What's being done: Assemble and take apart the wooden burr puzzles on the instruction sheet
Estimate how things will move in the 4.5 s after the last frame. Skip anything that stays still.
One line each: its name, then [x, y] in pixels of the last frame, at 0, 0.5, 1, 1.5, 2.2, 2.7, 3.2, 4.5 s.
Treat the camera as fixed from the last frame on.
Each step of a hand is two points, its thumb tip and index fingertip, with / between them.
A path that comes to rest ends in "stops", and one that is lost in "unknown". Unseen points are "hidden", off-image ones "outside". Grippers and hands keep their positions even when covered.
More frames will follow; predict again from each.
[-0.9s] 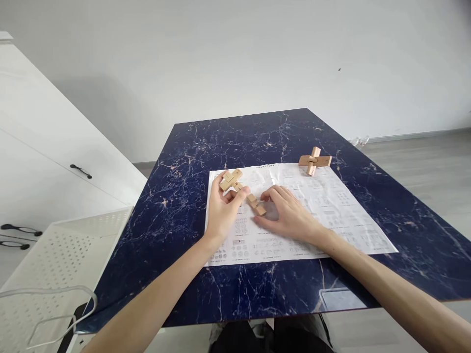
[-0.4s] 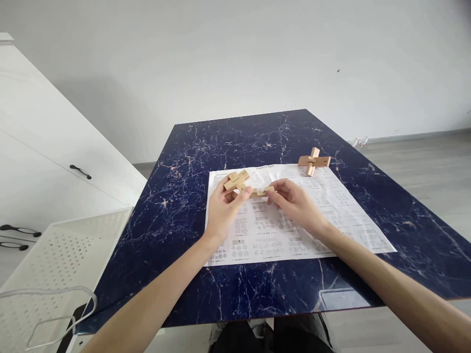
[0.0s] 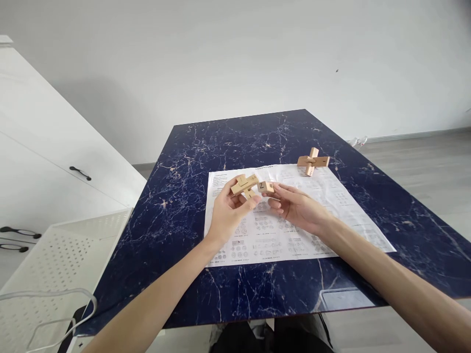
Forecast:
light wooden burr puzzle assembly: [244, 185] [252, 192] [254, 194] [257, 197] [255, 200] stops
left hand: [261, 198]/[249, 178] [268, 206]/[254, 182] [270, 209]/[255, 182] [265, 213]/[259, 187] [264, 215]/[258, 191] [258, 210]/[252, 188] [258, 211]/[251, 193] [259, 211]/[249, 198]
right hand: [273, 185]/[266, 188] [269, 187]/[258, 193] [268, 191]/[255, 191] [265, 197]/[255, 194] [263, 200]/[257, 194] [254, 206]/[260, 195] [256, 205]/[260, 204] [254, 205]/[263, 205]

